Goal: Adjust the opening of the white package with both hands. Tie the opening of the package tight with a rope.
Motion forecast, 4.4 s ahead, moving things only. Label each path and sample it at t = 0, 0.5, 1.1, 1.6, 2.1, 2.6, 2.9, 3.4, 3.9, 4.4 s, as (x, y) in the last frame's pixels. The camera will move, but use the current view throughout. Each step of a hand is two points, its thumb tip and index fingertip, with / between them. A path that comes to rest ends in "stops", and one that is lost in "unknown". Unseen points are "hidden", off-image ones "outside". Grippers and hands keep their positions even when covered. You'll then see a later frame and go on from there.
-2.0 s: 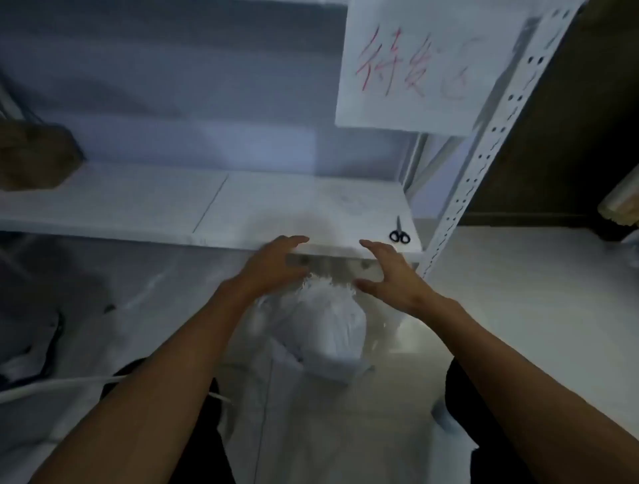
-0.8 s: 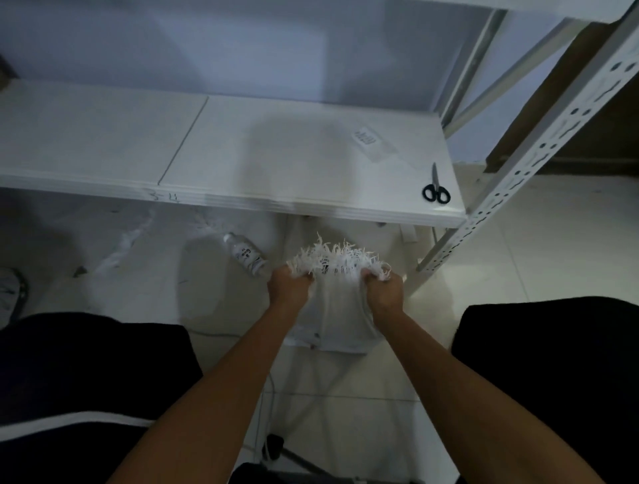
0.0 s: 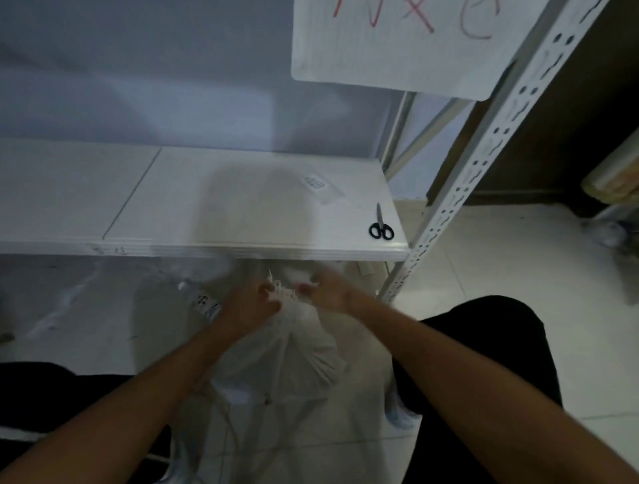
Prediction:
white woven sack package: (282, 347) (281, 347) (281, 347) (281, 347) (281, 347) (281, 347) (281, 347) (281, 347) (290, 359) (289, 368)
thin white rope: hidden hidden (338, 198) (346, 195) (346, 217) (305, 253) (283, 282) (294, 277) (296, 339) (287, 345)
left hand: (280, 305)/(274, 295) (307, 213)/(307, 202) (321, 212)/(323, 206) (315, 206)/(316, 202) (311, 233)/(313, 212) (300, 258)/(302, 258) (276, 285)/(277, 286) (259, 320)/(257, 293) (295, 335)/(288, 319) (280, 325)/(285, 329)
right hand: (294, 284)/(306, 292) (342, 212)/(345, 210) (347, 206)/(346, 204) (361, 207)/(355, 204) (357, 226)/(349, 220) (315, 256)/(311, 254) (295, 285)/(288, 288) (316, 286)/(313, 290) (304, 336)/(297, 323) (301, 339)/(292, 337)

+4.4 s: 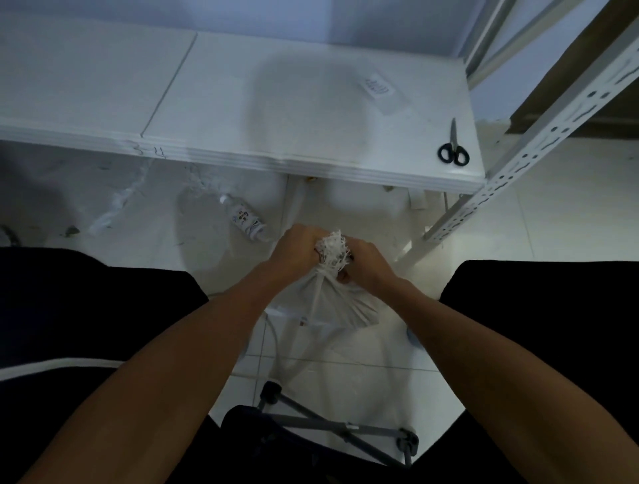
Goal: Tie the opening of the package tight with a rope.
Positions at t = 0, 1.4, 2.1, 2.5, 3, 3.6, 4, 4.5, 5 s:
left hand: (324, 248)/(329, 253) (331, 276)/(330, 262) (334, 264)/(327, 254) (328, 261)/(319, 253) (323, 261)/(310, 257) (316, 266)/(310, 270) (319, 259)/(313, 266) (313, 267)/(310, 268) (323, 274)/(328, 273)
right hand: (344, 266)/(335, 262) (331, 263)/(337, 269) (335, 267)/(329, 263) (333, 267)/(328, 264) (332, 258)/(339, 270) (337, 267)/(339, 268) (339, 274)/(339, 274) (321, 269)/(338, 274) (330, 266)/(343, 270)

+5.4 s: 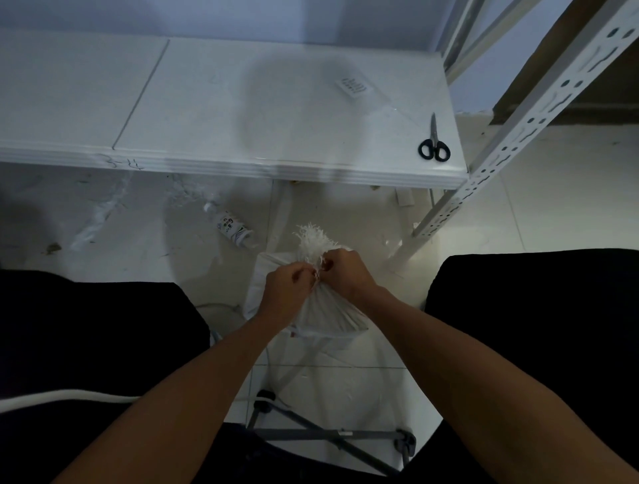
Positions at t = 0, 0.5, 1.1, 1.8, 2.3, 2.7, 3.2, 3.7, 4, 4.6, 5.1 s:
thin white rope: (318, 273) (317, 275) (333, 274) (335, 273) (337, 275) (336, 276) stops
left hand: (306, 272)/(316, 274) (313, 284)/(312, 282) (334, 280)/(332, 280) (332, 277)/(331, 279) (334, 284)/(334, 283) (332, 284)/(335, 284) (331, 284)/(334, 285) (330, 282)/(329, 283) (330, 282)/(329, 280) (330, 283)/(334, 279) (326, 288)/(322, 287)
right hand: (320, 271)/(327, 275) (316, 274)/(331, 278) (338, 279)/(335, 280) (339, 281)/(338, 275) (334, 283)/(335, 280) (339, 282)/(339, 280) (341, 288)/(341, 282) (337, 282)/(335, 281) (331, 281)/(335, 282) (336, 285)/(342, 290) (336, 284)/(337, 288)

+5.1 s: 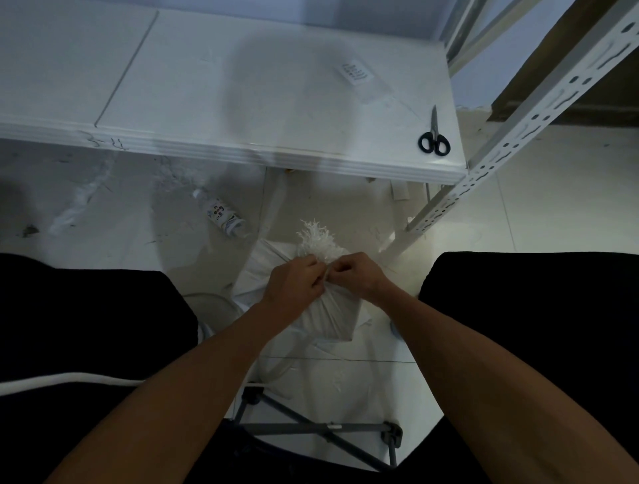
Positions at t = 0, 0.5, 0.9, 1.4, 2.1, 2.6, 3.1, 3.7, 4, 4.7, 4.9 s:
thin white rope: (326, 272) (320, 271) (323, 275) (318, 272) (310, 273) (312, 275) (312, 277) (311, 273) stops
left hand: (320, 281)/(315, 280) (314, 280)/(313, 279) (311, 281)/(307, 279) (306, 279)/(301, 280) (309, 279)/(306, 276) (310, 281)/(304, 279) (309, 278)/(301, 278) (313, 271)/(310, 255) (310, 264)/(303, 256) (274, 186)/(281, 177) (221, 185)/(212, 149)
right hand: (329, 278)/(331, 281) (326, 277)/(325, 278) (337, 275)/(332, 280) (333, 279)/(327, 275) (314, 279)/(318, 276) (313, 280)/(316, 279) (318, 281)/(318, 281) (318, 274)/(317, 267) (323, 272)/(320, 274) (321, 275)/(324, 281) (321, 273)/(327, 280)

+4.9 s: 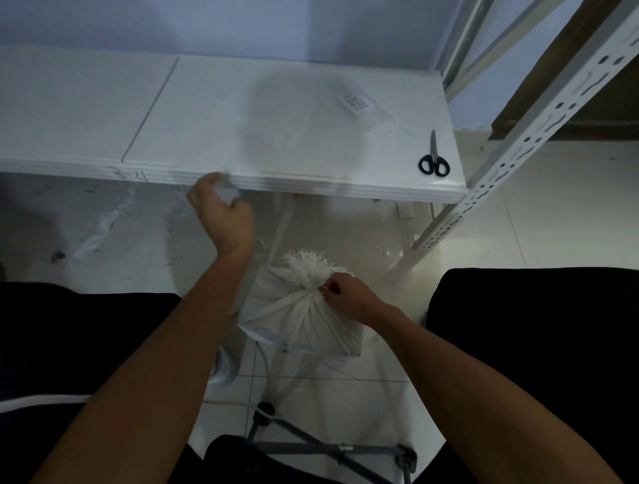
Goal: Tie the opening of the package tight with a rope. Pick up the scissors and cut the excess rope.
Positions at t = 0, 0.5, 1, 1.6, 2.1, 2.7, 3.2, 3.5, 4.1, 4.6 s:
white woven sack package: (304, 310) (313, 314) (319, 315) (315, 321) (319, 317) (324, 318) (323, 315) (322, 312) (317, 306) (321, 305)
thin white rope: (318, 288) (325, 292) (332, 290) (320, 293) (321, 287) stops
black-handled scissors: (433, 158) (433, 158) (433, 158) (433, 158) (433, 158) (435, 151) (428, 156) (430, 151) (327, 320) (331, 320)
left hand: (233, 211)/(225, 179) (321, 299)/(319, 284) (318, 293)/(317, 289) (321, 296)/(317, 288) (320, 293)/(320, 288) (314, 292)/(322, 285) (311, 289)/(321, 289) (313, 285)/(321, 285) (312, 285)/(317, 282) (314, 284)/(317, 280)
right hand: (329, 292)/(335, 298) (332, 288)/(333, 288) (352, 287)/(343, 289) (331, 290)/(330, 293) (343, 246)/(348, 248) (425, 158)/(438, 171) (414, 162)/(436, 170) (418, 158)/(437, 171) (329, 330)/(338, 341) (322, 330)/(342, 348)

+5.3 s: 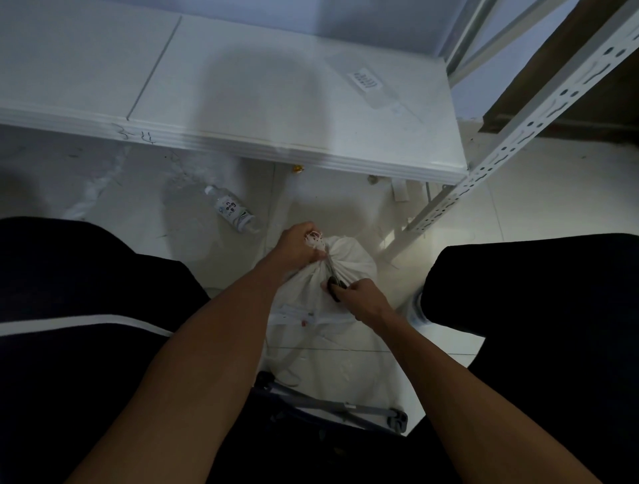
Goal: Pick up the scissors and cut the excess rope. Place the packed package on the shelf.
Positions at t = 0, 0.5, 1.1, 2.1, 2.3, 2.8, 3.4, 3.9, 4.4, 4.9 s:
white woven sack package: (321, 281) (319, 281) (317, 280) (325, 286) (325, 286) (325, 286) (325, 286) (314, 277) (322, 261) (354, 124)
black-handled scissors: (333, 277) (331, 277) (345, 264) (409, 154) (439, 132) (429, 138) (427, 140) (427, 140) (427, 140) hidden
left hand: (324, 258)/(318, 244) (321, 257)/(316, 245) (332, 247)/(336, 235) (390, 136)/(398, 128) (415, 117)/(414, 113) (398, 131)/(404, 126) (319, 187)/(324, 179) (291, 266)/(258, 248) (280, 227)/(270, 240) (282, 8)/(281, 23)
right hand: (325, 284)/(345, 303) (325, 284)/(339, 307) (336, 271)/(348, 291) (416, 176)/(425, 161) (448, 144)/(453, 134) (438, 148)/(447, 140) (362, 217)/(368, 190) (344, 260)/(371, 252) (364, 233)/(382, 242) (503, 58)/(469, 77)

